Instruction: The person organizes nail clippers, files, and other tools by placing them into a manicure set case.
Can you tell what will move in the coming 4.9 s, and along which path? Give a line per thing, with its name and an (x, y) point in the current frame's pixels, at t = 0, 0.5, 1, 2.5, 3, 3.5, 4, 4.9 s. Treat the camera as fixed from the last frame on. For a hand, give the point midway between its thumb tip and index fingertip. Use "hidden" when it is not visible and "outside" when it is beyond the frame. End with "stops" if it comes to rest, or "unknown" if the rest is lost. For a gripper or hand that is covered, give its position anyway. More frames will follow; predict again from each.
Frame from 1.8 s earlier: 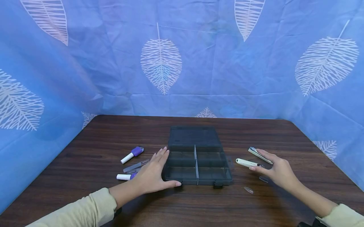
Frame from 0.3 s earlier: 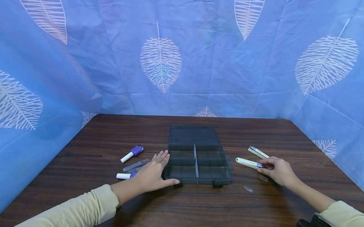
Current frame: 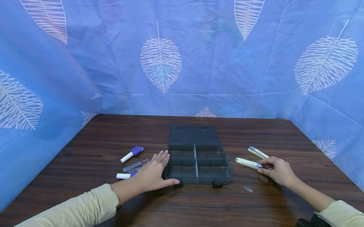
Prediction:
cream nail clipper: (249, 163) (249, 164) (248, 156) (208, 149) (207, 153) stops
right hand: (263, 168) (264, 168) (263, 161) (220, 149) (218, 154) (219, 152) (235, 147) (268, 155)

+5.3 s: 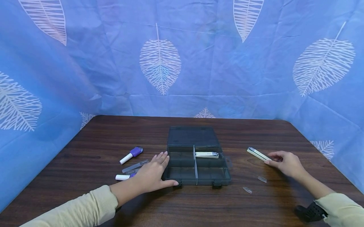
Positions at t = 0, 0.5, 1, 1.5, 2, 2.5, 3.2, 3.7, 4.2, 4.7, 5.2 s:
cream nail clipper: (259, 155) (260, 156) (260, 156) (260, 155) (256, 155) (249, 153) (236, 151) (221, 150) (211, 155) (208, 157) (207, 157)
right hand: (271, 159) (272, 161) (272, 162) (272, 160) (269, 159) (263, 155) (249, 154) (234, 152) (222, 155) (220, 159) (220, 158)

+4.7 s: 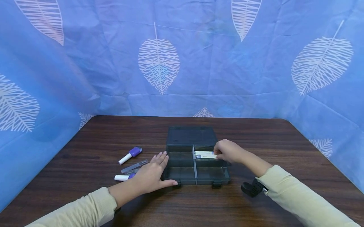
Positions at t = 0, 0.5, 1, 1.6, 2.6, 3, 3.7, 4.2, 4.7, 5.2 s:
clear artificial nail tip: (247, 189) (247, 189) (247, 189) (247, 189) (246, 189) (246, 189) (239, 176) (224, 166) (208, 166) (203, 171)
right hand: (219, 158) (219, 157) (226, 155) (248, 170) (252, 190) (252, 192) (245, 178) (230, 168) (214, 167) (208, 172)

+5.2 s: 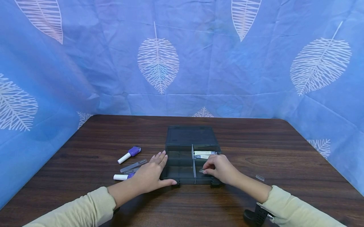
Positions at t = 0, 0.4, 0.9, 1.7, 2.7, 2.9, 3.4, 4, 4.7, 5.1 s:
clear artificial nail tip: (260, 178) (260, 178) (260, 178) (260, 178) (260, 178) (260, 178) (259, 177) (251, 173) (230, 164) (219, 162)
right hand: (207, 172) (205, 172) (210, 162) (239, 160) (264, 178) (265, 180) (265, 180) (257, 175) (237, 165) (225, 165)

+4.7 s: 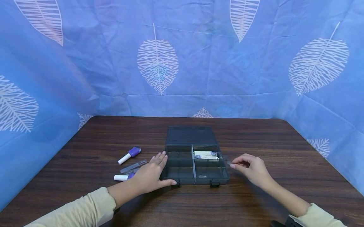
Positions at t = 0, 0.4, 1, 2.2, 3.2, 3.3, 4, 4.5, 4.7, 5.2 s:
clear artificial nail tip: (229, 163) (218, 162) (210, 169) (210, 173) stops
right hand: (236, 165) (225, 165) (215, 171) (220, 163) (221, 167) (221, 167) unknown

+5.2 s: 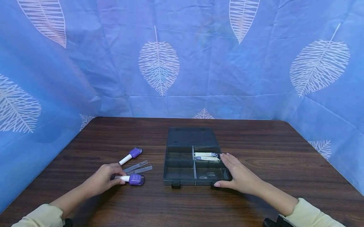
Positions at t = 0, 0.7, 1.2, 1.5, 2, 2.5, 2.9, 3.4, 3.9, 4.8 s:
purple nail polish bottle with white cap: (130, 180) (137, 170) (152, 165) (162, 164) (177, 165) (180, 168) stops
left hand: (131, 181) (137, 172) (152, 168) (162, 167) (177, 166) (181, 169) (179, 171) (171, 160) (146, 155) (128, 161)

